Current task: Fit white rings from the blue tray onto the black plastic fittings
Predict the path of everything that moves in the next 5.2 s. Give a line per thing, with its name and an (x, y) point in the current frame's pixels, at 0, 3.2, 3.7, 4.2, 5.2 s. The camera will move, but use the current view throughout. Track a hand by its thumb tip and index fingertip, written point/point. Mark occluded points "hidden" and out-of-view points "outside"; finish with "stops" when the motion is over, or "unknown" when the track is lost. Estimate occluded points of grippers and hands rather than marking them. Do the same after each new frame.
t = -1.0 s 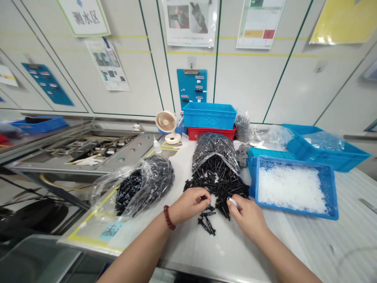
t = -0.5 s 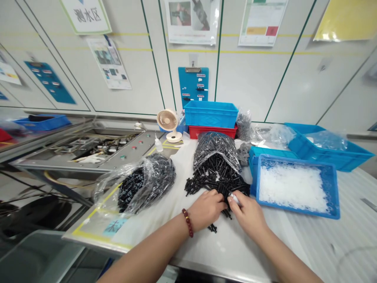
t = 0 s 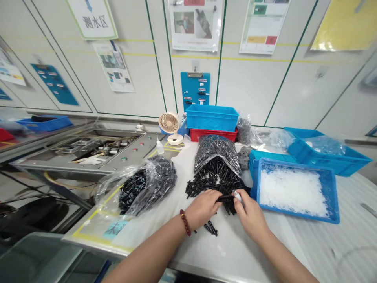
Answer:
metal tweezers with white grip: (240, 200) hidden hidden (231, 205) (229, 214)
black plastic fitting: (225, 197) hidden hidden hidden (219, 206)

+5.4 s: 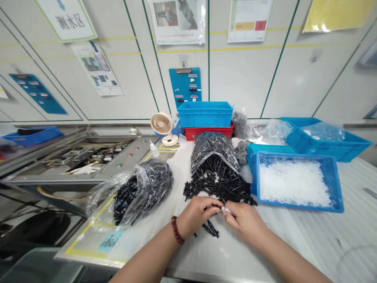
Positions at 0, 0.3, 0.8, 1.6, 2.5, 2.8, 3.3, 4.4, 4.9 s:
metal tweezers with white grip: (231, 213) (230, 211) (231, 212) (234, 207) (232, 208) (228, 206) (229, 210) (230, 213) (233, 212)
black plastic fitting: hidden hidden hidden hidden (218, 199) (213, 197) (215, 205) stops
left hand: (219, 207)/(223, 207) (217, 204)/(222, 204) (216, 206)/(221, 206) (215, 209)/(218, 200) (214, 197)/(217, 200) (210, 196)/(212, 195) (212, 203)/(213, 205) (217, 208)/(220, 210) (213, 208)/(217, 210)
right hand: (225, 210)/(228, 217) (226, 210)/(226, 216) (226, 210)/(228, 216) (226, 204)/(233, 213) (226, 208)/(224, 210) (227, 206)/(225, 212) (227, 208)/(225, 213) (224, 211)/(227, 219) (225, 208)/(232, 217)

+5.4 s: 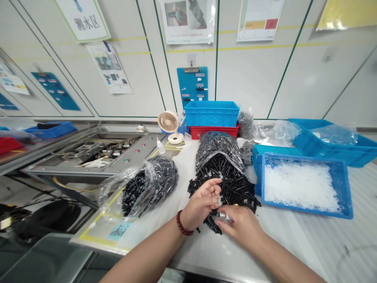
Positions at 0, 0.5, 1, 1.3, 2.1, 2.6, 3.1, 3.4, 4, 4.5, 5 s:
metal tweezers with white grip: (227, 218) (229, 217) (233, 206) (232, 207) (231, 212) (231, 211) (234, 213) (241, 201) (245, 197) (238, 195) (226, 205)
black plastic fitting: hidden (216, 202) (216, 193) (219, 200) (220, 206) (219, 205) (220, 207) hidden hidden hidden hidden
black plastic fitting: hidden hidden hidden hidden hidden hidden hidden hidden hidden (228, 211) (217, 186)
left hand: (219, 202)/(221, 183) (222, 207)/(225, 189) (212, 192)/(214, 192) (217, 200)/(218, 201) (221, 206)/(224, 207) (220, 204)/(223, 207) (220, 208)/(224, 209) (212, 203)/(213, 209) (218, 213)/(218, 213) (226, 210)/(226, 211) (215, 190)/(219, 187)
right hand: (219, 219)/(220, 218) (225, 215)/(225, 221) (233, 208)/(225, 204) (232, 208)/(225, 209) (230, 212)/(227, 216) (228, 211)/(227, 216) (227, 211)/(234, 219) (237, 199)/(234, 199) (240, 195)/(235, 187) (237, 197)/(232, 191) (231, 206)/(224, 203)

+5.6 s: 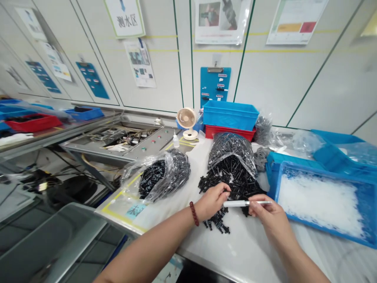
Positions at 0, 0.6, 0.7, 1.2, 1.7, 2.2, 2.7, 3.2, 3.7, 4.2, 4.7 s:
metal tweezers with white grip: (244, 204) (248, 205) (245, 206) (240, 205) (261, 210) (270, 200) (264, 201) (260, 203) (251, 214) (254, 203) (253, 203)
black plastic fitting: (229, 192) (228, 185) (228, 185) (228, 185) (225, 182) (228, 189) (227, 189) (226, 189) (225, 192) (228, 210) (232, 208)
left hand: (228, 194)/(230, 193) (225, 187)/(228, 186) (225, 187)/(229, 186) (224, 186)/(227, 186) (223, 181)/(222, 182) (229, 191)/(227, 190) (228, 192)/(226, 190) (226, 193)/(226, 190) (225, 197)/(223, 194) (238, 217)/(237, 221) (240, 212)/(239, 217)
right hand: (250, 201)/(247, 201) (245, 201)/(241, 207) (242, 202)/(238, 208) (234, 206)/(232, 212) (251, 202)/(244, 196) (268, 196)/(262, 192) (263, 193)/(261, 180) (256, 198)/(252, 188) (246, 203)/(242, 196) (259, 195)/(262, 183) (250, 207)/(255, 188)

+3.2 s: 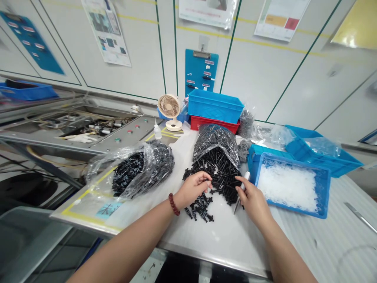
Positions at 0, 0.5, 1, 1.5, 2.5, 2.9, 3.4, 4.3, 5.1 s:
metal tweezers with white grip: (242, 191) (233, 202) (236, 191) (236, 191) (241, 189) (236, 195) (232, 199) (227, 203) (229, 203)
black plastic fitting: (211, 180) (210, 183) (212, 200) (216, 198) (212, 183) (212, 182) (219, 192) (217, 197) (218, 197)
left hand: (211, 184)/(210, 181) (209, 188)/(207, 185) (222, 205)/(220, 209) (223, 201)/(222, 205) (212, 186)/(212, 184) (212, 183)/(210, 181) (215, 192)/(217, 193) (217, 197)/(222, 197) (217, 198)/(221, 198)
right hand: (238, 187)/(234, 177) (229, 192)/(225, 186) (241, 184)/(244, 173) (233, 196)/(238, 178) (239, 187)/(232, 188) (231, 192)/(236, 202) (227, 197)/(230, 207) (224, 202)/(225, 207) (222, 200)/(227, 208)

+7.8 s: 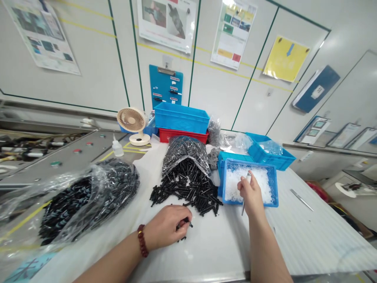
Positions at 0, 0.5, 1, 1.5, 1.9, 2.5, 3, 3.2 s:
metal tweezers with white grip: (246, 193) (250, 192) (246, 189) (210, 202) (211, 203) (198, 221) (222, 204) (220, 199)
black plastic fitting: (187, 222) (180, 215) (187, 204) (182, 196) (182, 198) (186, 203) (189, 207) (187, 207)
left hand: (184, 224)/(189, 226) (183, 213)/(184, 216) (186, 205)/(189, 204) (181, 199)/(187, 196) (182, 199)/(187, 196) (191, 211)/(194, 210) (187, 202)/(192, 206) (186, 203)/(191, 207)
right hand: (243, 175)/(243, 171) (254, 174)/(249, 175) (245, 176)/(245, 176) (205, 201)/(204, 209) (208, 202)/(199, 199) (198, 222)/(188, 219) (228, 191)/(219, 191) (228, 195)/(219, 195)

